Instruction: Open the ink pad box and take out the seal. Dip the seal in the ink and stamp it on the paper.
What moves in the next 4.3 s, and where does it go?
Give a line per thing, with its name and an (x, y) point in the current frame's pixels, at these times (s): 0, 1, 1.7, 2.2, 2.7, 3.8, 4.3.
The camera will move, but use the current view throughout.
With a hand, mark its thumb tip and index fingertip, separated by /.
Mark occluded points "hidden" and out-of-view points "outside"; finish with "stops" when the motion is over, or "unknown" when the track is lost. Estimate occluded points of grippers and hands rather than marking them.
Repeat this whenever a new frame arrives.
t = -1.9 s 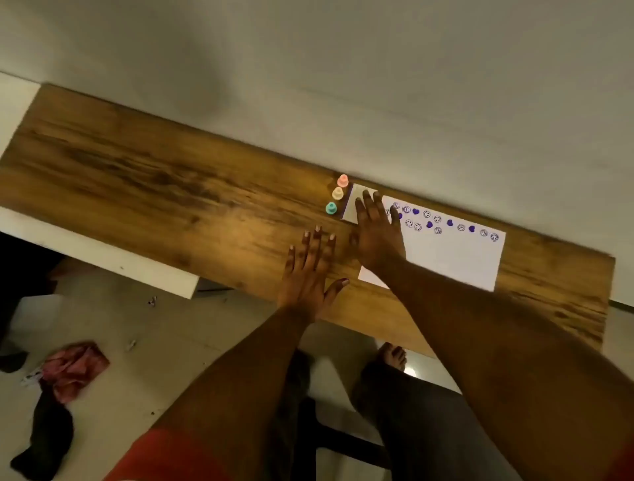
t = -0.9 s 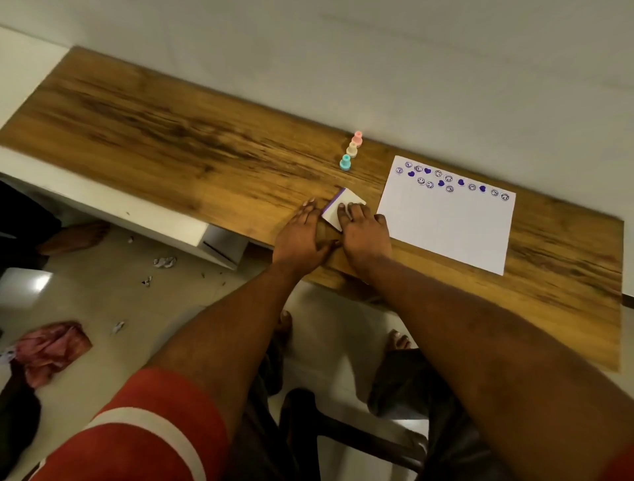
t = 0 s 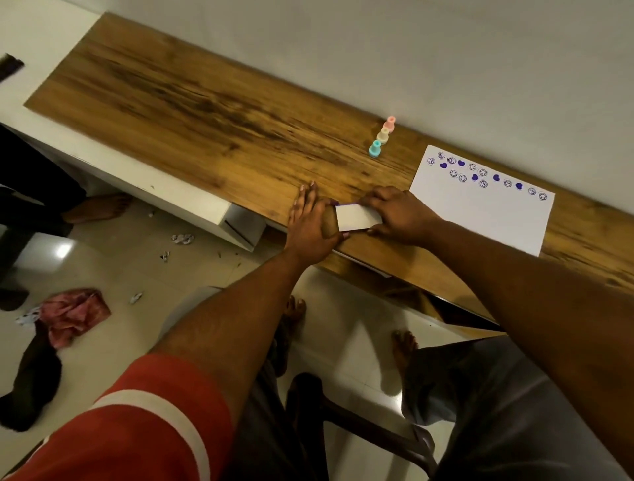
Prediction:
purple ink pad box with white lid: (358, 217) (360, 205) stops
teal stamp: (375, 148) (375, 148) (374, 150) (347, 151) (318, 179) (351, 214) (344, 221)
teal stamp cap: (374, 152) (374, 152) (373, 153) hidden hidden (328, 196) (331, 196)
left hand: (348, 233)/(332, 202) (348, 232)/(330, 202) (352, 233)/(328, 194) (333, 194)/(318, 169) (315, 188)/(311, 180) (340, 217)/(341, 184) (343, 236)/(341, 201)
right hand: (368, 230)/(361, 199) (362, 181)/(363, 180) (375, 138)/(400, 142) (353, 154)/(360, 152) (312, 175)/(325, 175) (351, 217)/(358, 207) (360, 232)/(352, 209)

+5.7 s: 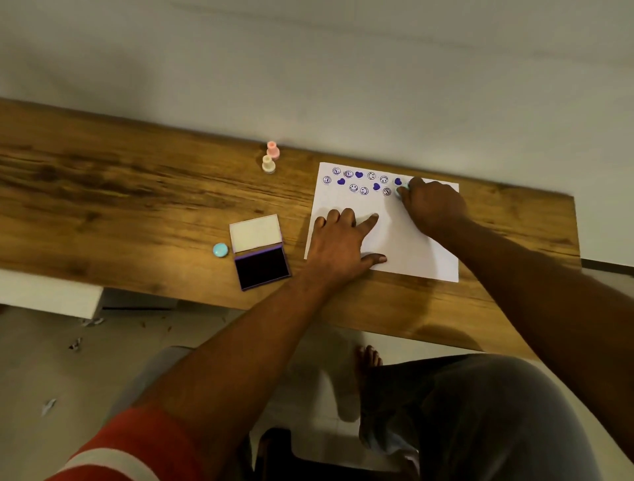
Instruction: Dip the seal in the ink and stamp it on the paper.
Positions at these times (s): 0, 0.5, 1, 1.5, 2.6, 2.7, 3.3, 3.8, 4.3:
teal stamp: (401, 189) (414, 186) (429, 182) (446, 178) (292, 204) (280, 209) (247, 247) (255, 262) (400, 208)
left hand: (384, 252)/(369, 212) (384, 253)/(369, 211) (383, 254)/(369, 212) (366, 242)/(350, 205) (255, 285)/(242, 227) (253, 298)/(243, 237) (251, 292)/(239, 251) (257, 293)/(246, 245) (336, 272)/(326, 219)
right hand: (404, 185)/(417, 185) (398, 190)/(408, 188) (398, 190)/(411, 187) (456, 170)/(439, 194) (299, 198)/(291, 226) (286, 202)/(279, 230) (249, 263)/(260, 247) (254, 268)/(265, 251) (410, 201)/(403, 217)

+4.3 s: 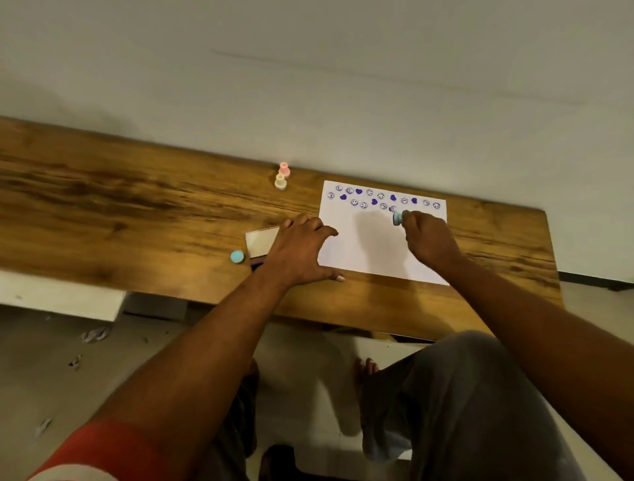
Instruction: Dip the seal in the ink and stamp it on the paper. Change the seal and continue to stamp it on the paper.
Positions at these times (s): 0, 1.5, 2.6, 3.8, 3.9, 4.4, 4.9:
teal stamp: (399, 218) (426, 185) (333, 210) (232, 260) (232, 261) (230, 261) (230, 254)
left hand: (345, 274)/(334, 229) (381, 256)/(367, 215) (261, 259)/(244, 218) (237, 272)/(231, 248) (237, 271)/(231, 248) (236, 271)/(230, 247) (240, 273)/(232, 241)
right hand: (408, 211)/(402, 226) (436, 178)/(436, 200) (336, 220)/(332, 205) (230, 261)/(223, 249) (232, 262)/(223, 250) (223, 258)/(216, 246) (267, 177)/(293, 174)

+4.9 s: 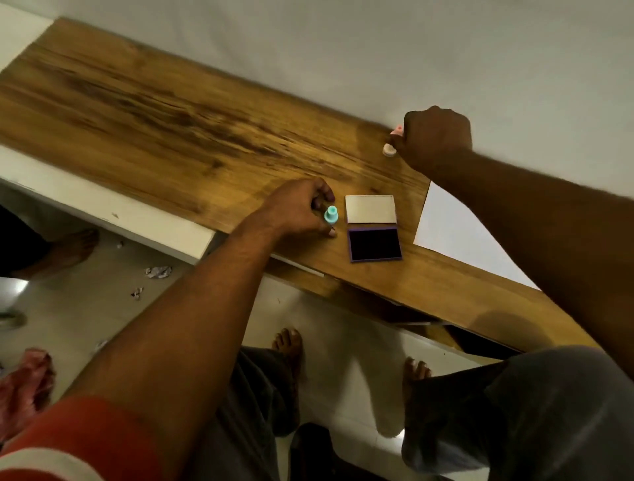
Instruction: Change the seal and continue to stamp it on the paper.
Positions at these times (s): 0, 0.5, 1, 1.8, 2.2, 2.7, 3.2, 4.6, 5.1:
cream stamp: (390, 148) (382, 157) (390, 186) (372, 224) (379, 238) (368, 245) (361, 240) (545, 204) (560, 187)
cream stamp cap: (388, 152) (387, 168) (385, 188) (326, 230) (326, 237) hidden hidden (328, 240) (328, 240)
left hand: (336, 236)/(331, 201) (339, 221)/(335, 186) (398, 202)/(388, 185) (335, 246)/(331, 220) (331, 254)/(326, 224) (363, 267)/(358, 221) (362, 262)/(353, 220) (545, 243)/(523, 206) (542, 244)/(518, 208)
right hand: (389, 136)/(417, 137) (376, 160)/(395, 160) (397, 175)/(400, 202) (371, 226)/(386, 219) (378, 238)/(391, 233) (368, 247)/(379, 242) (369, 253)/(371, 231) (564, 196)/(565, 212) (580, 178)/(587, 191)

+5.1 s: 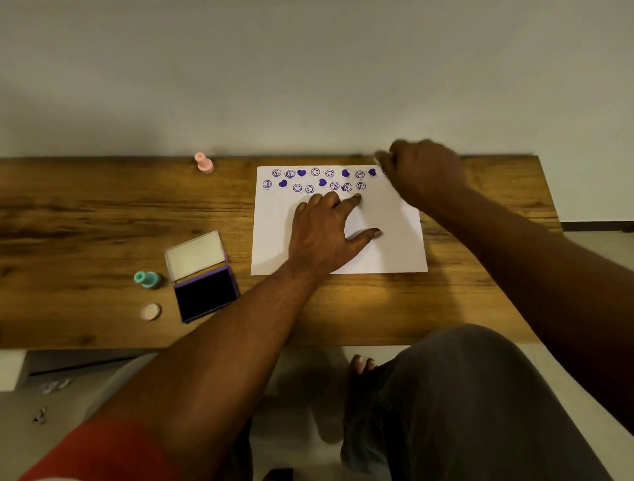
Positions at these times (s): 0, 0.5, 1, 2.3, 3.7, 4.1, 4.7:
cream stamp: (378, 159) (406, 152) (436, 145) (160, 294) (149, 305) stops
pink stamp: (203, 162) (203, 162) (203, 162) (203, 162) (203, 162) (194, 196) (175, 263)
pink stamp cap: (206, 167) (206, 167) (206, 167) (206, 167) (206, 167) (194, 201) (170, 269)
left hand: (376, 225)/(349, 194) (376, 226)/(349, 194) (375, 225)/(350, 195) (151, 335)/(133, 309) (125, 327)/(119, 316) (102, 318)/(107, 317) (138, 297)/(122, 259)
right hand: (380, 148)/(400, 155) (377, 178)/(392, 171) (452, 136)/(428, 163) (151, 309)/(146, 290) (114, 267)/(138, 253) (183, 165)/(189, 146) (151, 266)/(167, 254)

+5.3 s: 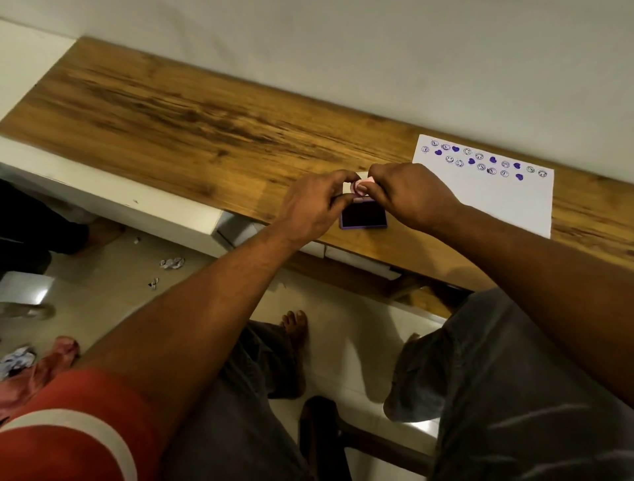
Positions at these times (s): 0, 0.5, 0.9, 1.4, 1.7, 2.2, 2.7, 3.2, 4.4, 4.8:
pink stamp: (364, 186) (356, 209) (353, 181) (356, 212) (428, 202) (550, 184) (545, 173) (536, 171) (563, 177) (467, 192)
pink stamp cap: (357, 187) (302, 201) (305, 204) (306, 205) (306, 205) (306, 205) (306, 205) (306, 205) (306, 205) hidden
left hand: (352, 193)/(351, 174) (307, 206)/(300, 191) (308, 210)/(299, 186) (311, 187)/(295, 160) (359, 150)/(346, 125) (525, 222)/(521, 179) (524, 223)/(508, 191) (524, 223)/(509, 192) (506, 221)/(492, 181) (379, 213)/(365, 174)
right hand: (362, 182)/(376, 189) (354, 212)/(361, 197) (350, 183)/(363, 170) (363, 219)/(368, 202) (361, 202)/(372, 194) (557, 176)/(565, 192) (541, 168)/(550, 182) (535, 169)/(546, 174) (564, 172)/(555, 178) (460, 187)/(467, 185)

